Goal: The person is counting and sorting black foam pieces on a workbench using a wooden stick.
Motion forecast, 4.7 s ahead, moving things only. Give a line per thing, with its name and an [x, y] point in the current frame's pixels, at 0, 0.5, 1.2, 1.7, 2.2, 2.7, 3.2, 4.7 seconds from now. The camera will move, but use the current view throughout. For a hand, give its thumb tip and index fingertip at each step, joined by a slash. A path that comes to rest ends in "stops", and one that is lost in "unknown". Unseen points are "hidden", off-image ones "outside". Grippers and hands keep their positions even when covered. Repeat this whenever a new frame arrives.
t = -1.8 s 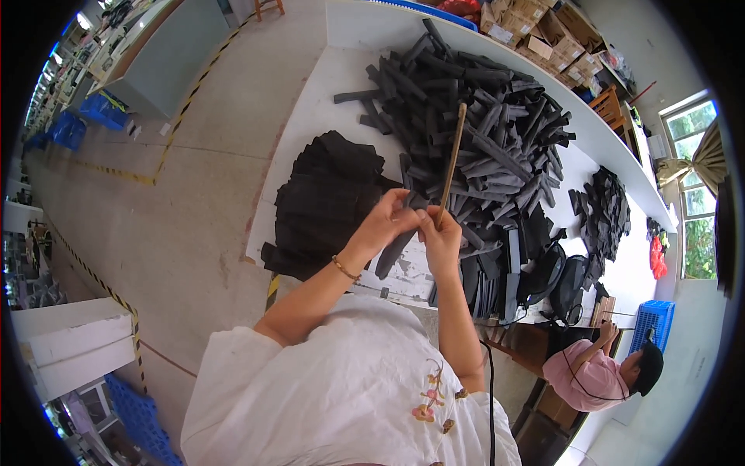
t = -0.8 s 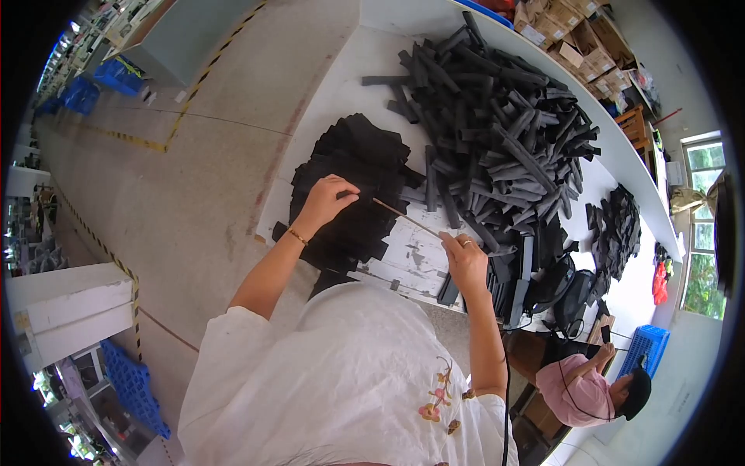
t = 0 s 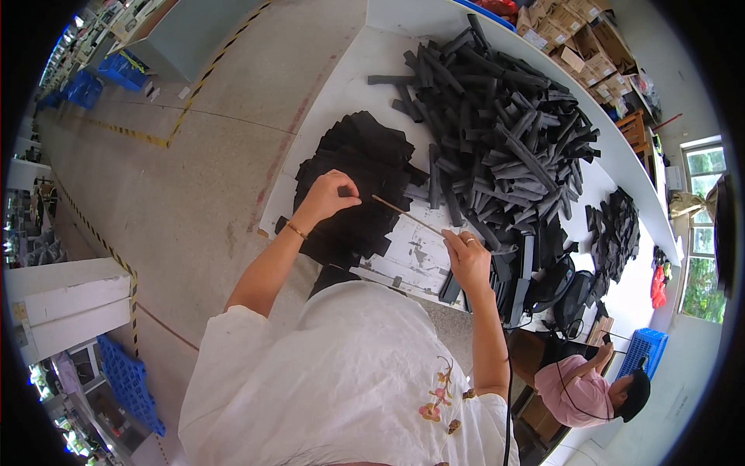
wooden stick: [413, 218] [411, 218] [375, 199] [379, 195] [389, 281] [446, 171] [577, 150] [398, 213]
black foam sleeve: [346, 192] [346, 195] [373, 197] [382, 208] [338, 188] [408, 206] [482, 203] hidden
left hand: [357, 201]/[354, 195] [357, 202]/[357, 198] [343, 178]/[339, 164] [380, 198]/[388, 196] [311, 132]/[318, 134] [381, 162]/[387, 162] [416, 272]/[407, 285] [370, 207]/[371, 200]
right hand: [448, 242]/[448, 234] [447, 243]/[446, 235] [399, 243]/[398, 231] [396, 249]/[397, 240] [415, 311]/[412, 313] [418, 219]/[418, 218] [533, 170]/[520, 172] [425, 230]/[423, 216]

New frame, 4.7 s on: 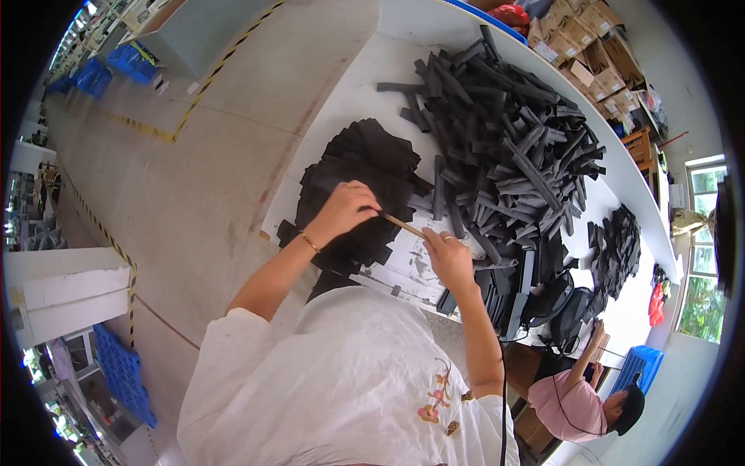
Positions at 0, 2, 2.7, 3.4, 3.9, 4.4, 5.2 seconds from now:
wooden stick: [402, 224] [495, 167] [431, 208] [418, 222] [399, 204] [380, 186] [395, 297]
black foam sleeve: [363, 206] [445, 230] hidden hidden hidden hidden hidden
black foam sleeve: hidden hidden [357, 191] [351, 191] [381, 221] [385, 206] [353, 192]
left hand: [374, 216]/[375, 209] [435, 247]/[428, 258] [365, 197]/[364, 189] [360, 199]/[360, 192] [392, 234]/[396, 225] [383, 201]/[391, 201] [320, 129]/[327, 135]
right hand: [428, 242]/[426, 229] [470, 214]/[468, 221] [462, 242]/[463, 233] [451, 246]/[452, 238] [400, 238]/[400, 227] [392, 238]/[395, 226] [423, 327]/[423, 319]

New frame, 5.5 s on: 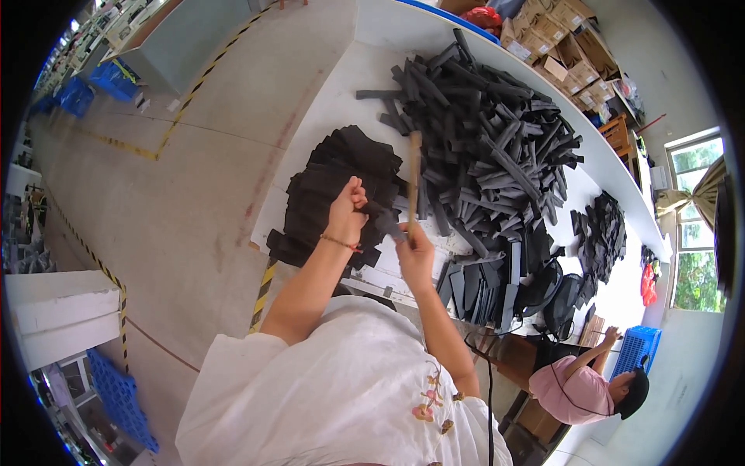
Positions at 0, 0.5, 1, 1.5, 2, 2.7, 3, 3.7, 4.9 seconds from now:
wooden stick: [413, 183] [517, 162] [510, 153] [489, 163] [408, 213] [353, 187] [366, 212] [431, 219] [451, 131]
black foam sleeve: [382, 218] [380, 251] [436, 216] hidden hidden hidden hidden hidden hidden
black foam sleeve: hidden hidden hidden hidden [342, 188] [363, 206] [363, 212] [348, 204] [417, 180]
left hand: [352, 177]/[359, 181] [392, 249]/[393, 255] [412, 247]/[407, 265] [352, 197]/[352, 188] [352, 195]/[350, 190] [361, 199]/[370, 197] [357, 188]/[364, 188] [330, 162]/[341, 168] [382, 178]/[374, 158]
right hand: [391, 236]/[397, 230] [491, 198]/[482, 208] [467, 189]/[464, 191] [491, 208]/[490, 200] [441, 235]/[440, 224] [374, 235]/[373, 225] [381, 249]/[379, 245] [429, 261]/[427, 261] [429, 170]/[429, 173]

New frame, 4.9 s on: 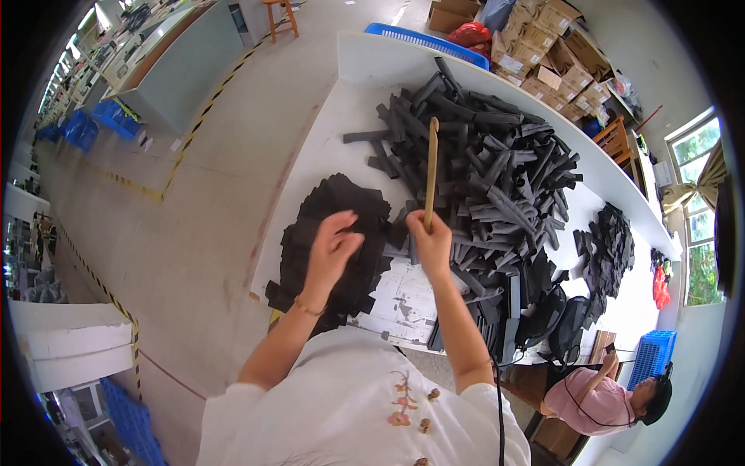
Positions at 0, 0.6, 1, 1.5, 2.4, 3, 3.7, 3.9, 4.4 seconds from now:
wooden stick: [431, 175] [508, 189] [487, 209] [474, 205] [423, 206] [419, 216] [410, 224] [430, 211] [559, 192]
black foam sleeve: [399, 230] [444, 267] [418, 264] [412, 266] [405, 265] [393, 278] [390, 287] [395, 273] [475, 225]
left hand: [359, 237]/[351, 215] [409, 258]/[410, 258] [416, 257]/[419, 250] [401, 260]/[405, 256] [400, 255]/[401, 252] [377, 227]/[386, 234] [364, 220]/[372, 216] [399, 273]/[408, 262] [401, 311]/[397, 324]
right hand: [410, 219]/[411, 221] [476, 238]/[475, 241] [440, 264]/[447, 258] [442, 260]/[444, 258] [403, 270]/[404, 269] [399, 271]/[405, 273] [398, 279]/[402, 282] [408, 262]/[410, 267] [511, 206]/[508, 212]

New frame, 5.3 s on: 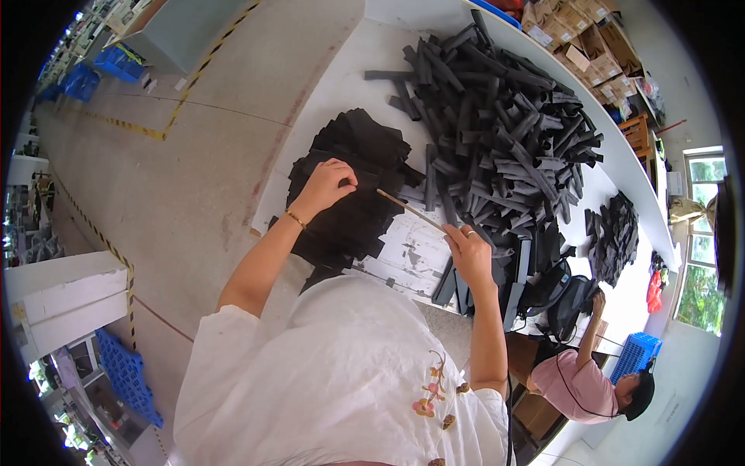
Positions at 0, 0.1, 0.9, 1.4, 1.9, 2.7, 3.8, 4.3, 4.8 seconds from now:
wooden stick: [416, 213] [411, 213] [403, 216] [408, 219] [397, 219] [370, 227] [424, 172] [432, 161] [518, 131]
black foam sleeve: [345, 183] [345, 183] [342, 182] [342, 181] [352, 199] [358, 206] [375, 215] [402, 214] [450, 215]
left hand: [352, 189]/[350, 184] [353, 189]/[351, 184] [350, 187]/[348, 182] [351, 186]/[349, 182] [380, 213]/[380, 208] [350, 173]/[357, 175] [340, 175]/[354, 180] [416, 218]/[416, 224] [405, 206]/[407, 207]
right hand: [448, 237]/[448, 227] [445, 235]/[443, 227] [437, 240]/[437, 230] [441, 243]/[441, 234] [411, 233]/[410, 222] [378, 257]/[377, 257] [391, 230]/[394, 215] [421, 205]/[423, 204] [474, 172]/[471, 174]

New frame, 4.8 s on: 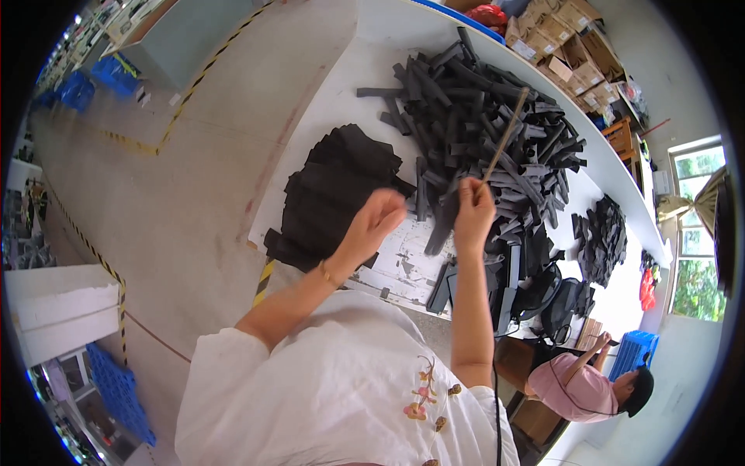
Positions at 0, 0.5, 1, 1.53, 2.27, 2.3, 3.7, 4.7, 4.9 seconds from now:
wooden stick: [504, 140] [500, 128] [417, 205] [397, 218] [371, 236] [370, 237] [544, 103] [400, 206] [399, 207]
black foam sleeve: [443, 221] [440, 206] hidden hidden hidden hidden hidden hidden hidden
black foam sleeve: hidden hidden [354, 170] [390, 190] [357, 207] [355, 207] [474, 168] hidden hidden
left hand: [401, 212]/[403, 214] [369, 166]/[378, 173] [365, 176]/[365, 173] [396, 206]/[391, 197] [352, 174]/[357, 181] [351, 172]/[354, 180] [376, 236]/[374, 244] [346, 191]/[344, 188] [346, 194]/[344, 190]
right hand: [464, 180]/[461, 183] [473, 174]/[472, 177] [447, 233]/[446, 224] [407, 221]/[406, 209] [380, 264]/[383, 268] [381, 270]/[384, 273] [511, 124]/[508, 121] [446, 231]/[447, 226] [444, 230]/[444, 223]

